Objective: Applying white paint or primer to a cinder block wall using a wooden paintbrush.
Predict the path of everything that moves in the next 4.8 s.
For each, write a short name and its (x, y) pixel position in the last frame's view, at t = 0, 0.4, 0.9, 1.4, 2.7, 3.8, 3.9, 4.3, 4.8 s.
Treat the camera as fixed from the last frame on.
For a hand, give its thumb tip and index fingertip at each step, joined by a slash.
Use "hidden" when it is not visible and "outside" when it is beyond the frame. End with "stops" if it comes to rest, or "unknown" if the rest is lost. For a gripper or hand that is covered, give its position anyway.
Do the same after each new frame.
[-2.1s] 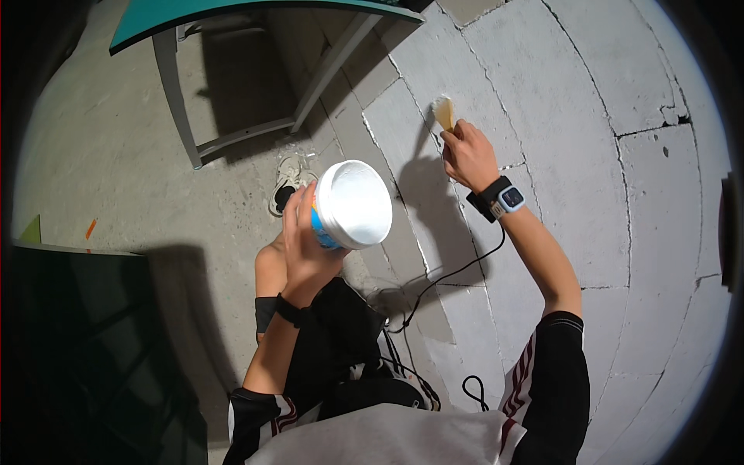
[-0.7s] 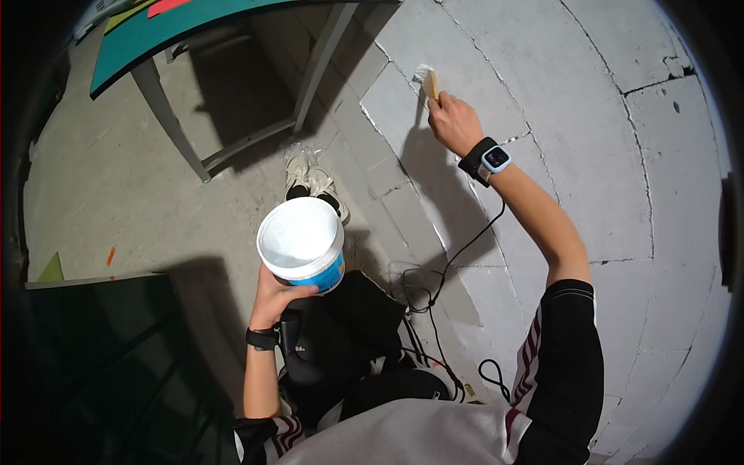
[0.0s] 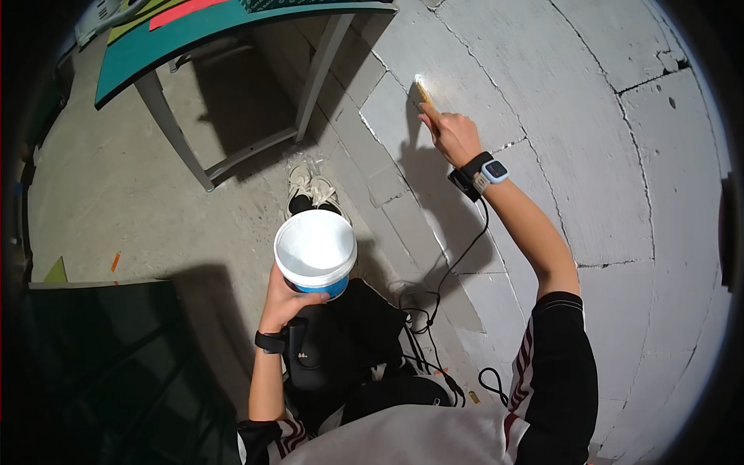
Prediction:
wooden paintbrush: (424, 96) (468, 136) (425, 88) (435, 113) (451, 119) (428, 88) (432, 85) (429, 97) (426, 99)
right hand: (422, 118)/(424, 105) (470, 154)/(468, 147) (425, 114)/(427, 109) (437, 143)/(436, 129) (449, 157)/(454, 153) (432, 119)/(434, 114) (434, 123)/(438, 113) (437, 130)/(438, 123) (431, 131)/(434, 126)

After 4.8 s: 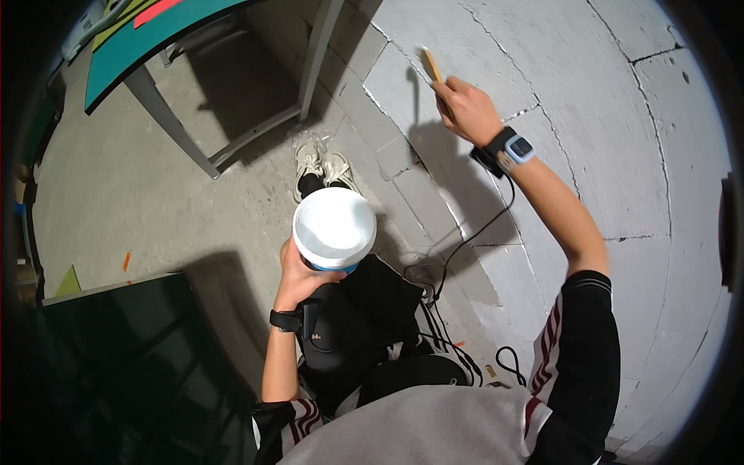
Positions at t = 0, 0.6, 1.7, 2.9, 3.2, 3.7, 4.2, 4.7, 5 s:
white paint tub with blue label: (334, 231) (333, 231) (331, 229) (332, 231) (331, 230) (309, 231) (334, 222) (324, 226) (325, 228)
wooden paintbrush: (434, 69) (446, 69) (471, 114) (553, 253) (562, 310) (562, 303) (576, 287) (562, 275) (570, 274)
left hand: (339, 274)/(318, 224) (339, 275)/(316, 228) (337, 271)/(314, 225) (342, 266)/(314, 219) (343, 266)/(312, 219) (326, 268)/(287, 228) (345, 258)/(314, 217) (337, 261)/(304, 221) (337, 263)/(304, 227)
right hand: (441, 102)/(444, 96) (453, 106)/(451, 96) (478, 151)/(480, 142) (556, 273)/(555, 261) (564, 323)/(563, 317) (562, 317)/(566, 309) (561, 323)/(571, 311) (544, 305)/(555, 292) (555, 303)/(568, 288)

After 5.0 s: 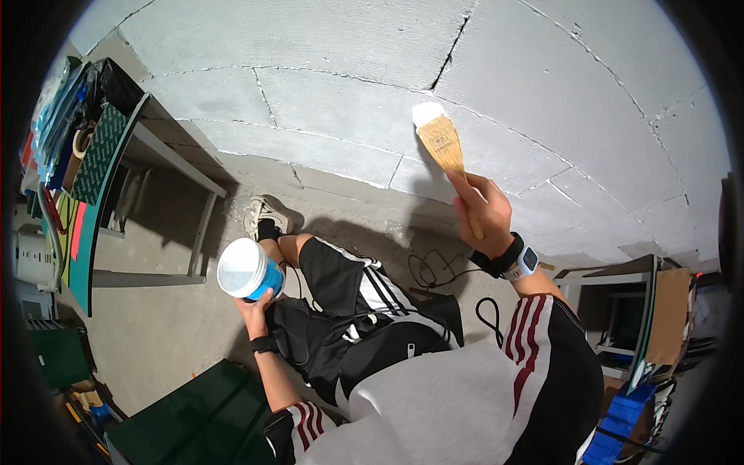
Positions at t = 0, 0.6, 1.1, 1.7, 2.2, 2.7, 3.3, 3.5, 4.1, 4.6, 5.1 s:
white paint tub with blue label: (249, 271) (249, 271) (246, 273) (253, 267) (256, 260) (256, 265) (254, 256) (260, 254) (260, 245) stops
wooden paintbrush: (445, 151) (454, 153) (457, 142) (421, 108) (432, 83) (366, 79) (417, 37) outside (638, 73) (679, 68) hidden
left hand: (270, 289)/(240, 279) (270, 290)/(240, 279) (265, 292)/(240, 281) (271, 286)/(245, 274) (277, 283)/(251, 267) (278, 285)/(250, 267) (276, 278)/(250, 258) (278, 276)/(254, 258) (279, 267)/(255, 246) (278, 270)/(253, 250) (275, 270)/(248, 251)
right hand: (461, 193)/(453, 169) (467, 194)/(460, 188) (471, 186)/(466, 179) (442, 159)/(430, 146) (463, 138)/(447, 120) (420, 130)/(397, 112) (461, 94)/(447, 62) (471, 94)/(463, 46) (575, 91)/(588, 91) (614, 57)/(636, 64) (615, 37)/(632, 42)

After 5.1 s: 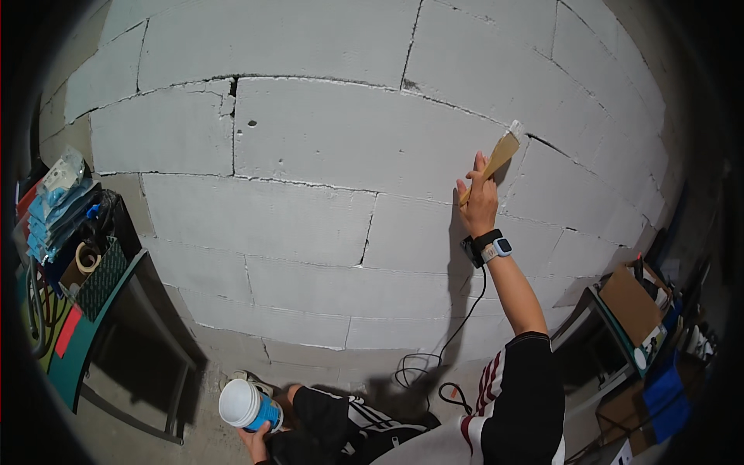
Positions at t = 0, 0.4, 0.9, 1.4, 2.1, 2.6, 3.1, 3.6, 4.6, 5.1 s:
white paint tub with blue label: (248, 406) (248, 410) (249, 410) (250, 409) (320, 387) (374, 362) (375, 354) (356, 384) (343, 388) (357, 383)
wooden paintbrush: (499, 157) (497, 174) (425, 259) (420, 287) (509, 333) (533, 363) (538, 362) (538, 319) (536, 303) (531, 301)
left hand: (268, 424)/(237, 412) (267, 426)/(239, 417) (266, 426)/(239, 416) (268, 422)/(243, 411) (356, 375)/(338, 346) (387, 381)/(381, 349) (380, 381)/(377, 350) (360, 411)/(342, 373) (361, 420)/(327, 378) (372, 414)/(342, 375)
right hand: (460, 180)/(470, 176) (464, 199)/(472, 198) (422, 294)/(433, 293) (422, 310)/(420, 294) (498, 324)/(509, 323) (523, 356)/(535, 361) (529, 359)/(538, 365) (554, 329)/(545, 325) (547, 318)/(537, 313) (544, 316)/(535, 312)

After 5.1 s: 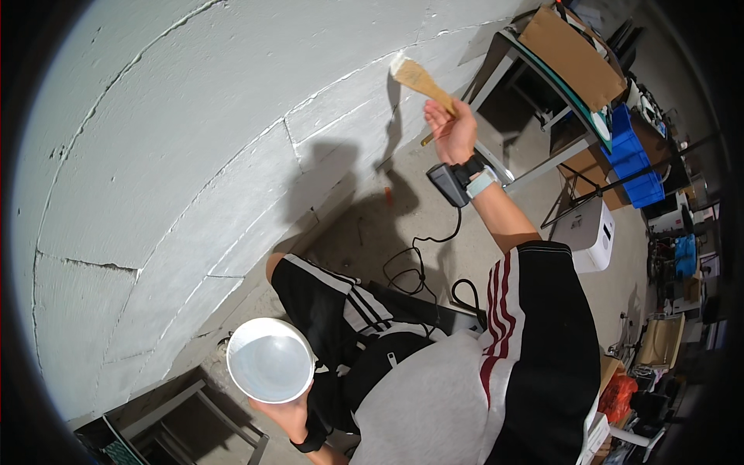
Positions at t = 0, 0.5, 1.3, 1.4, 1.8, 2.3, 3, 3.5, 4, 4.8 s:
white paint tub with blue label: (271, 362) (273, 361) (278, 344) (277, 344) (275, 351) (276, 363) (256, 377) (227, 405) (229, 385) (206, 392)
wooden paintbrush: (422, 84) (418, 88) (436, 84) (440, 80) (390, 112) (388, 113) (279, 279) (250, 369) (245, 345) (238, 309)
left hand: (311, 380)/(252, 367) (310, 380)/(254, 370) (306, 369)/(248, 351) (306, 368)/(248, 351) (307, 370)/(248, 355) (316, 383)/(256, 370) (304, 387)/(255, 384) (280, 402)/(231, 409) (277, 396)/(213, 405) (300, 314)/(265, 308)
right hand: (456, 102)/(436, 99) (451, 103)/(430, 97) (455, 100)/(437, 93) (458, 95)/(441, 87) (424, 119)/(401, 113) (424, 120)/(402, 115) (287, 281)/(273, 284) (285, 394)/(222, 386) (269, 376)/(202, 364) (235, 361)/(181, 358)

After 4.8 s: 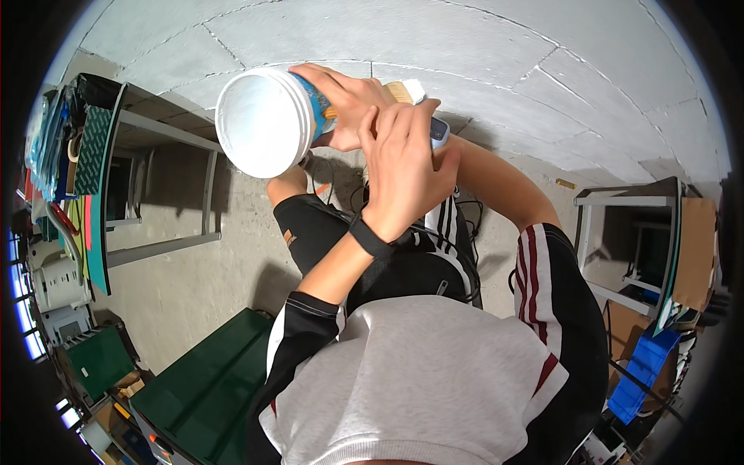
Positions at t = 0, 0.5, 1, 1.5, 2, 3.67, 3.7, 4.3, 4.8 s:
white paint tub with blue label: (271, 121) (264, 133) (262, 131) (261, 135) (265, 130) (269, 133) stops
left hand: (448, 147)/(442, 109) (436, 139)/(426, 106) (435, 139)/(426, 104) (434, 136)/(423, 102) (437, 145)/(428, 111) (437, 145)/(431, 110) (438, 147)/(433, 111) (438, 148)/(426, 115) (436, 151)/(423, 117)
right hand: (325, 129)/(298, 70) (358, 138)/(327, 92) (337, 134)/(306, 89) (358, 137)/(327, 101) (313, 130)/(283, 87) (322, 138)/(288, 86) (324, 138)/(289, 86) (345, 149)/(310, 95) (333, 143)/(294, 91)

